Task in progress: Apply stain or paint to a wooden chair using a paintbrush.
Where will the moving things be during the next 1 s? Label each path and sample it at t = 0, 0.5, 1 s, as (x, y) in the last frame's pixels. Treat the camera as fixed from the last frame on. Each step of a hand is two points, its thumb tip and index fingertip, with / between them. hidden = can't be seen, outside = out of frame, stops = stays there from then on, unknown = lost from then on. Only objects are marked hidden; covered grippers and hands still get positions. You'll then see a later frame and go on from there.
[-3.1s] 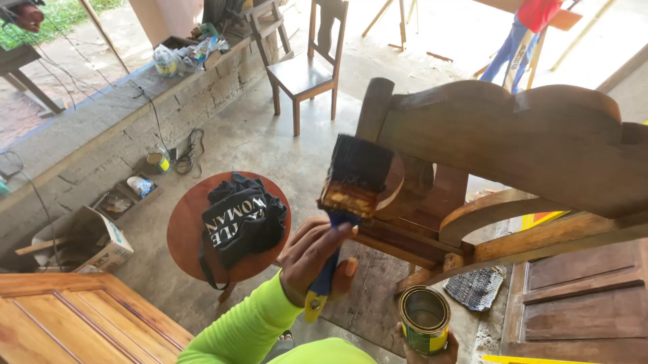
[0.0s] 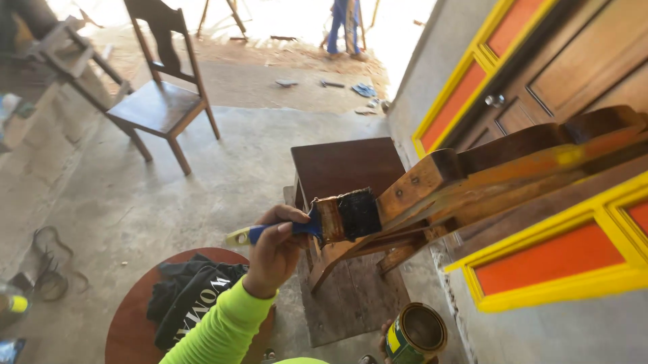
paintbrush with blue and yellow handle: (316, 222) (367, 228) (361, 233)
left hand: (284, 227)/(299, 220) (351, 258)/(354, 230) (348, 258)/(353, 237)

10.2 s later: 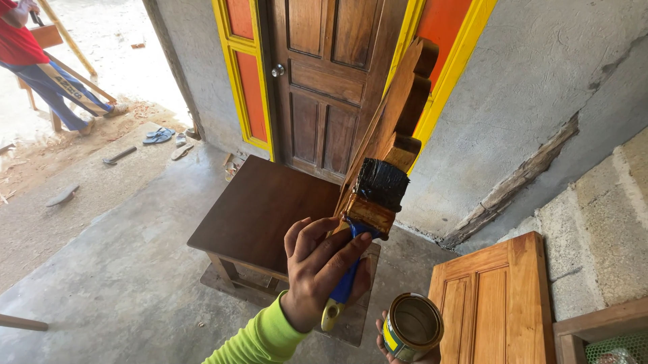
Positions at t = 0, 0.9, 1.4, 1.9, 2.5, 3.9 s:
paintbrush with blue and yellow handle: (360, 233) (356, 239) (370, 205) (352, 238) (350, 249) (359, 237)
left hand: (365, 257)/(367, 232) (367, 257)/(365, 239) (380, 222)/(374, 203) (364, 251)/(355, 233) (365, 264)/(357, 241) (376, 242)/(370, 224)

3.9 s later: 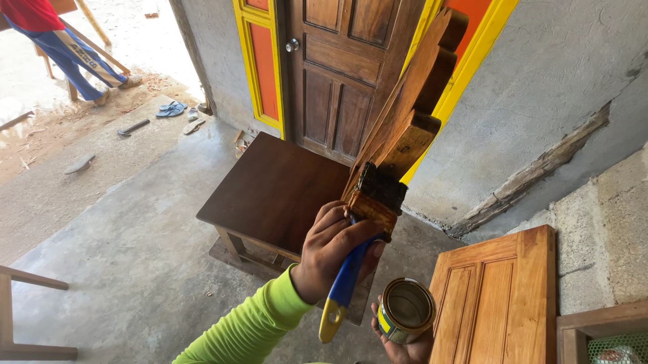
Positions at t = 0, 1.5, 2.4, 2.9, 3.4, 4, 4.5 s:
paintbrush with blue and yellow handle: (364, 235) (322, 281) (345, 254) (352, 235) (353, 236) (349, 258) (368, 241)
green and yellow can of wood stain: (404, 311) (408, 308) (411, 308) (409, 303) (450, 304) (446, 308) (441, 305)
left hand: (382, 241)/(377, 223) (338, 286)/(333, 274) (362, 264)/(354, 246) (361, 249)/(364, 233) (348, 245)/(383, 240) (360, 267)/(360, 255) (382, 238)/(380, 227)
right hand: (430, 307)/(402, 291) (433, 307)/(402, 288) (435, 305)/(404, 288) (433, 302)/(402, 285) (471, 305)/(439, 283) (472, 311)/(440, 288) (463, 308)/(434, 287)

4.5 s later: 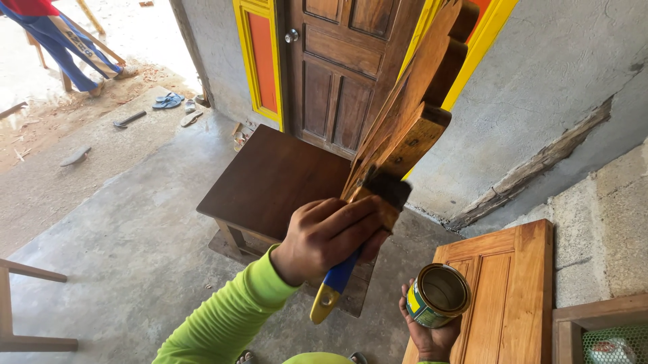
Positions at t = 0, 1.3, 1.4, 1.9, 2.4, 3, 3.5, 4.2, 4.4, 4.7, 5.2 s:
paintbrush with blue and yellow handle: (364, 233) (373, 216) (379, 214) (347, 279) (353, 320) (350, 317) (327, 300) (330, 314) (329, 317) (324, 314) (314, 302)
green and yellow can of wood stain: (437, 295) (435, 293) (435, 292) (424, 291) (397, 306) (381, 303) (365, 306) (355, 313) (354, 315) (358, 310) (365, 304)
left hand: (378, 230)/(376, 218) (390, 205)/(387, 196) (395, 206)/(392, 195) (359, 277)/(358, 271) (364, 326)/(366, 319) (363, 319)/(364, 313) (346, 304)/(348, 299) (344, 324)/(348, 316) (344, 328)/(349, 318) (342, 325)/(347, 315) (328, 302)/(332, 297)
right hand: (459, 298)/(430, 277) (457, 295)/(427, 274) (458, 295)/(427, 273) (454, 293)/(428, 272) (418, 297)/(395, 287) (404, 289)/(381, 284) (391, 290)/(368, 285) (379, 294)/(355, 289) (379, 294)/(356, 290) (382, 292)/(360, 287) (391, 293)/(369, 286)

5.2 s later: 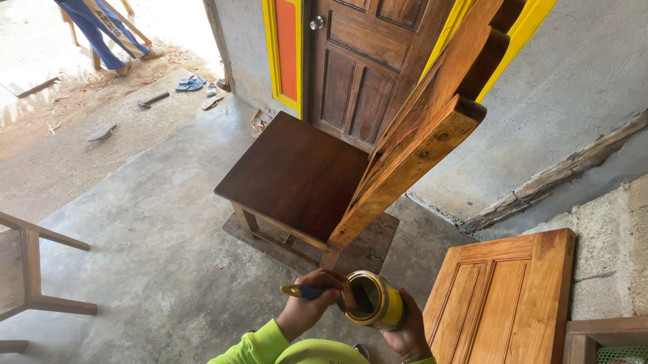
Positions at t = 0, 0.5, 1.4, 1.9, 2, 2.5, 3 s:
paintbrush with blue and yellow handle: (324, 294) (340, 268) (349, 255) (358, 249) (355, 252) (350, 258) (367, 241)
green and yellow can of wood stain: (375, 300) (428, 316) (538, 310) (533, 311) (534, 314) (522, 310) (514, 304)
left hand: (338, 295)/(343, 290) (348, 278)/(346, 260) (353, 262)/(358, 245) (361, 259)/(365, 243) (359, 260)/(363, 244) (356, 262)/(359, 249) (369, 248)/(375, 234)
right hand: (402, 291)/(379, 283) (444, 314)/(421, 298) (548, 347)/(540, 299) (542, 348)/(520, 293) (546, 350)/(523, 295) (542, 349)/(522, 299) (534, 342)/(508, 288)

